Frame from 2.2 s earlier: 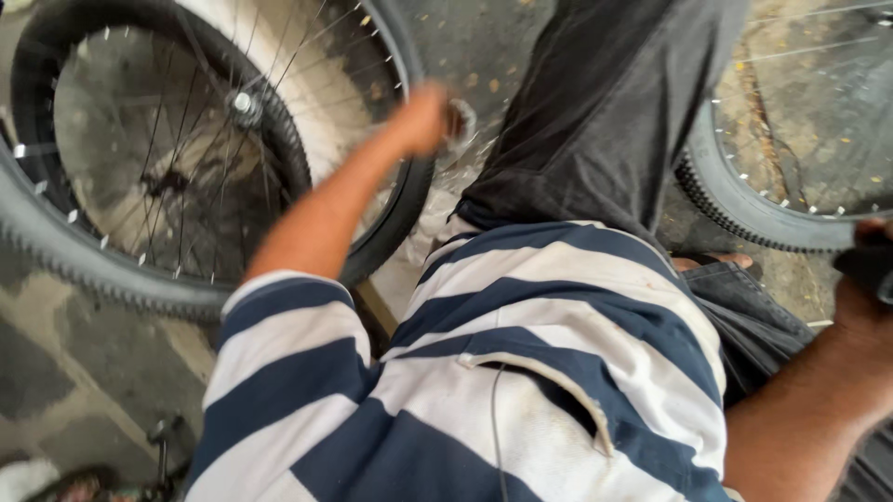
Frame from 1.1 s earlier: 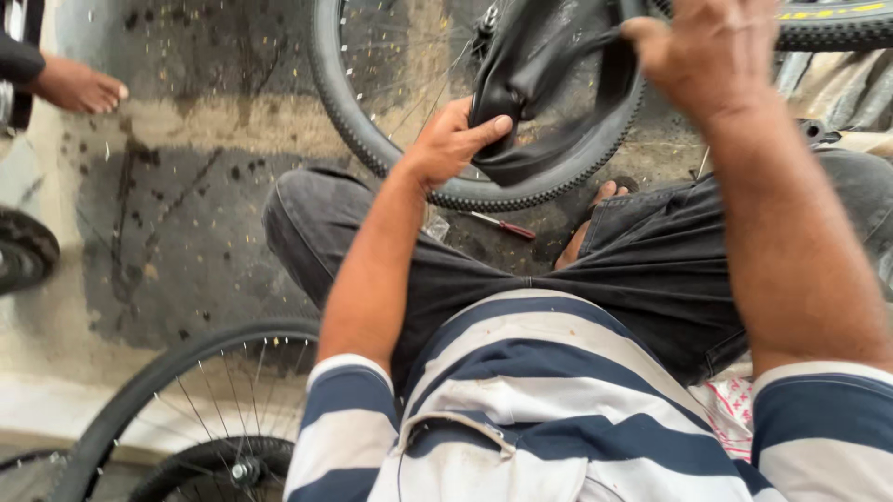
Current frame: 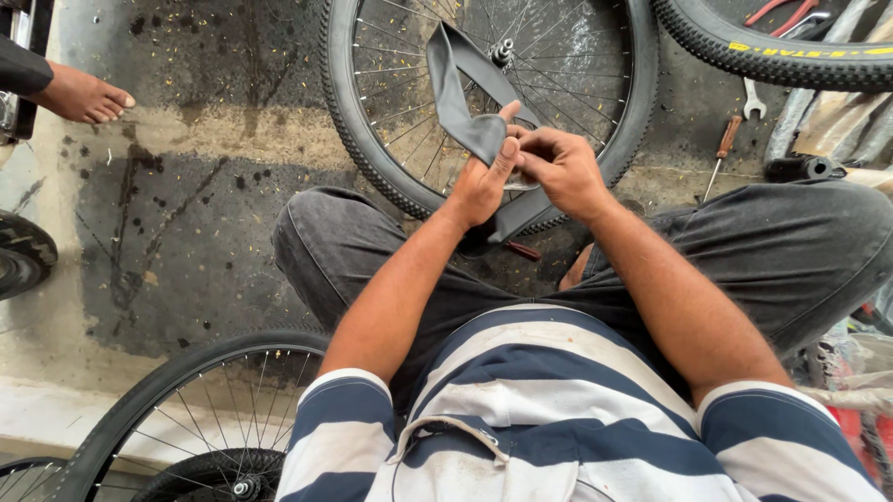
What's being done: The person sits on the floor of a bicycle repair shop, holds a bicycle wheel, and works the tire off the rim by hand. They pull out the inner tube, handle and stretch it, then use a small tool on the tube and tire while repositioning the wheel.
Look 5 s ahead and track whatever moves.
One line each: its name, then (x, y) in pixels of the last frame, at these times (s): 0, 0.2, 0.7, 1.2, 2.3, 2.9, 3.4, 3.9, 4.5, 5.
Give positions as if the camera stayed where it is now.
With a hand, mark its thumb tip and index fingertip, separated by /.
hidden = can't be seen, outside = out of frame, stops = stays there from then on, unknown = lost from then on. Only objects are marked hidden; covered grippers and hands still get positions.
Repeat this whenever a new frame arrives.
grey rubber inner tube: (477, 128) (475, 121) (477, 122) (481, 121) (482, 128) (484, 134) (466, 137) (479, 139) (549, 160) (597, 180)
left hand: (509, 140)/(515, 106) (508, 137)/(510, 100) (510, 135)/(518, 103) (513, 139)/(513, 100) (517, 144)/(514, 103) (515, 147)/(512, 107) (495, 145)/(491, 113) (492, 171)/(479, 143) (553, 67)/(553, 43) (248, 35)/(247, 33)
right hand: (514, 153)/(514, 154) (528, 141)/(522, 150) (524, 142)/(524, 168) (521, 149)/(520, 156) (526, 147)/(523, 159) (527, 153)/(523, 157) (756, 98)/(745, 110) (661, 167)/(676, 161) (671, 106)/(670, 43) (628, 78)/(636, 68)

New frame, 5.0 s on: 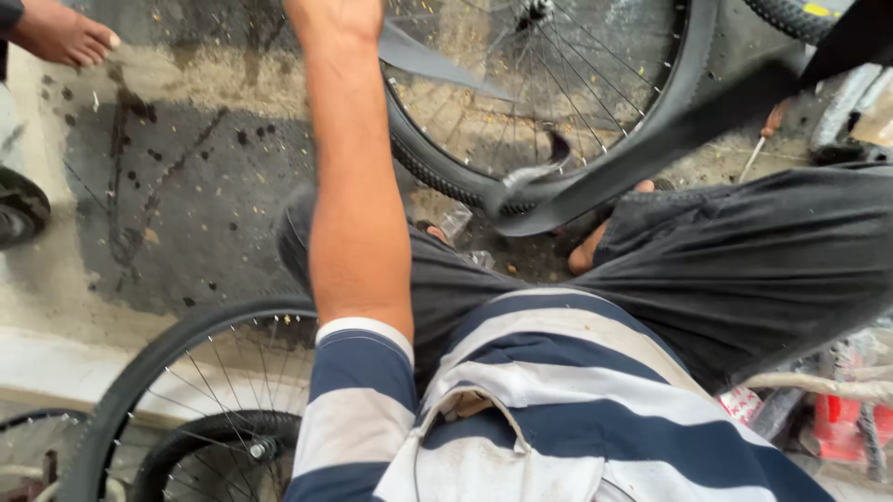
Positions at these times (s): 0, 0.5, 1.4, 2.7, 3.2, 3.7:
grey rubber inner tube: (642, 160) (586, 93) (525, 148) (492, 162) (528, 65) outside
spoked bicycle wheel with knobby black tire: (537, 56) (537, 56) (504, 119) (532, 42) (534, 10) outside
left hand: outside (391, 37)/(391, 25) (424, 114)/(416, 108) (442, 155)/(445, 151) (443, 127)/(431, 128) (430, 114)/(416, 119)
right hand: (697, 44)/(706, 31) (715, 104)/(713, 93) (626, 166)/(626, 143) (594, 169)/(607, 149) (587, 156)/(594, 135) (575, 117)/(576, 100)

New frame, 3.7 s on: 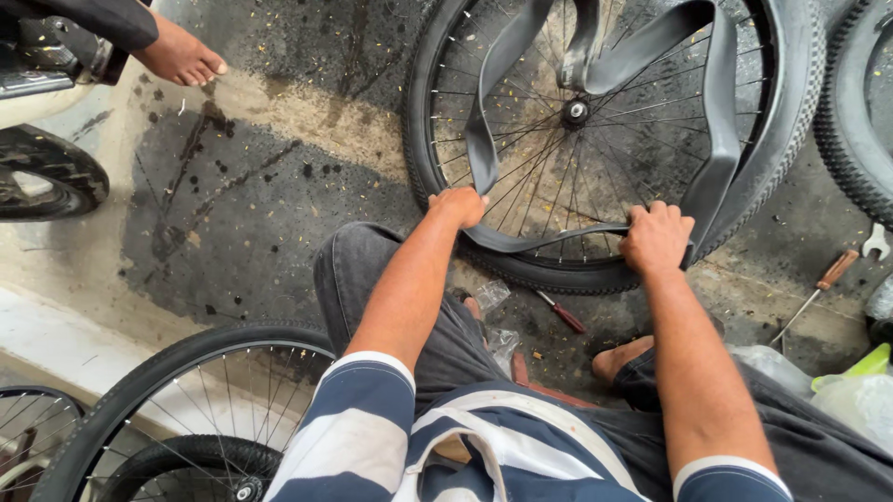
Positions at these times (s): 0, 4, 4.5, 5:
grey rubber inner tube: (614, 77) (566, 232) (561, 252) (578, 232)
spoked bicycle wheel with knobby black tire: (593, 119) (577, 214) (566, 206) (565, 186)
left hand: (491, 196)/(474, 195) (485, 197)/(474, 174) (496, 211)/(481, 183) (490, 199)/(485, 169)

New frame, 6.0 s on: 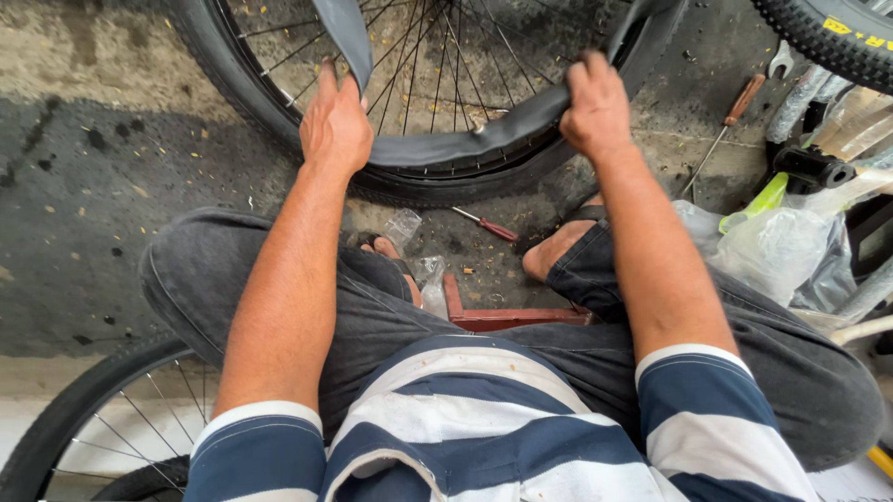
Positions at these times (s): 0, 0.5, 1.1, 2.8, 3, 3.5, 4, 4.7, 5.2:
grey rubber inner tube: (453, 145) (442, 135) outside (433, 149) (376, 105) (378, 76) (388, 81) (415, 110) (411, 109)
spoked bicycle wheel with knobby black tire: (433, 63) outside outside (473, 92) (456, 101) (444, 86) (468, 99) (457, 122) (463, 125)
left hand: (362, 101)/(354, 70) (351, 64)/(337, 40) (344, 73)/(333, 64) unknown
right hand: (573, 88)/(567, 61) (549, 107)/(546, 78) (547, 106)/(546, 78) (480, 175)/(487, 126) (474, 166)/(463, 149) (486, 158)/(461, 149) (489, 218)/(492, 172) (487, 228)/(488, 203) (486, 229)/(493, 215)

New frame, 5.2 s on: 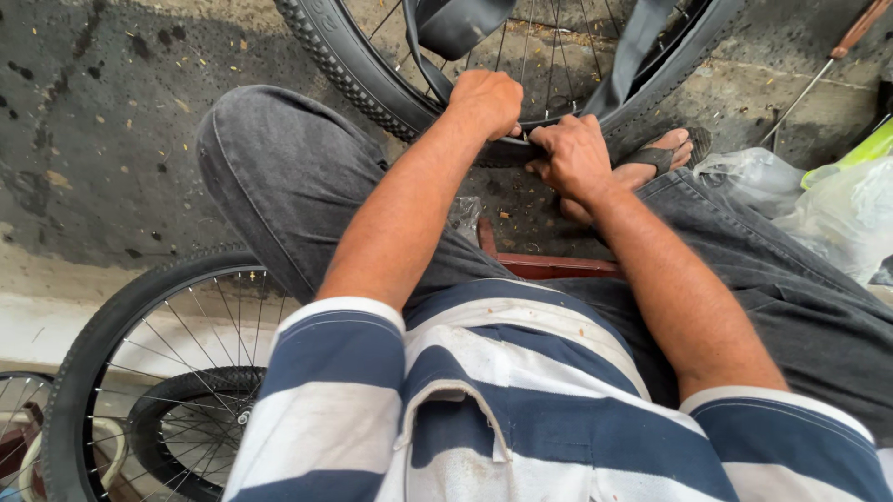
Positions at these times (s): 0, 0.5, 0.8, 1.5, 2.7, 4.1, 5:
grey rubber inner tube: (460, 28) (462, 36) (464, 38) (461, 41) (459, 52) outside outside
spoked bicycle wheel with knobby black tire: (516, 49) (516, 56) (517, 58) (513, 61) (509, 71) outside outside
left hand: (515, 132)/(499, 114) (513, 138)/(500, 118) (511, 135)/(505, 119) (502, 141)/(497, 124) (501, 138)/(501, 128) (474, 134)/(454, 106) (494, 111)/(478, 73)
right hand: (530, 170)/(539, 154) (535, 164)/(536, 156) (535, 162)/(540, 151) (532, 164)/(537, 162) (536, 171)/(537, 162) (748, 67)/(775, 64) outside

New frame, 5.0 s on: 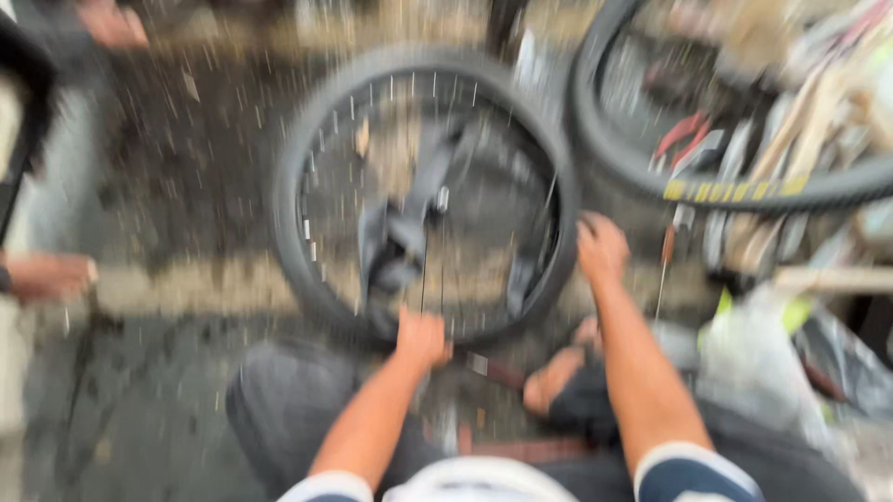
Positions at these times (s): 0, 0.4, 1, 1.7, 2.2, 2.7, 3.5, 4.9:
grey rubber inner tube: (398, 237) (409, 283) (417, 287) (414, 292) (412, 295) (412, 295) (411, 295) (398, 302)
spoked bicycle wheel with knobby black tire: (430, 199) (449, 280) (457, 292) (455, 298) stops
left hand: (452, 347)/(436, 324) (462, 362)/(448, 348) (466, 362)/(452, 347) (464, 365)/(448, 350) (462, 366)/(446, 350) (461, 366)/(446, 350) (461, 368)/(445, 348) (439, 367)/(436, 368)
right hand: (579, 223)/(580, 213) (458, 320)/(456, 314) (467, 338)/(459, 332) (465, 341)/(461, 335) (462, 342)/(460, 337) (460, 342)/(462, 336) (456, 337)/(465, 331) (455, 365)/(459, 321)

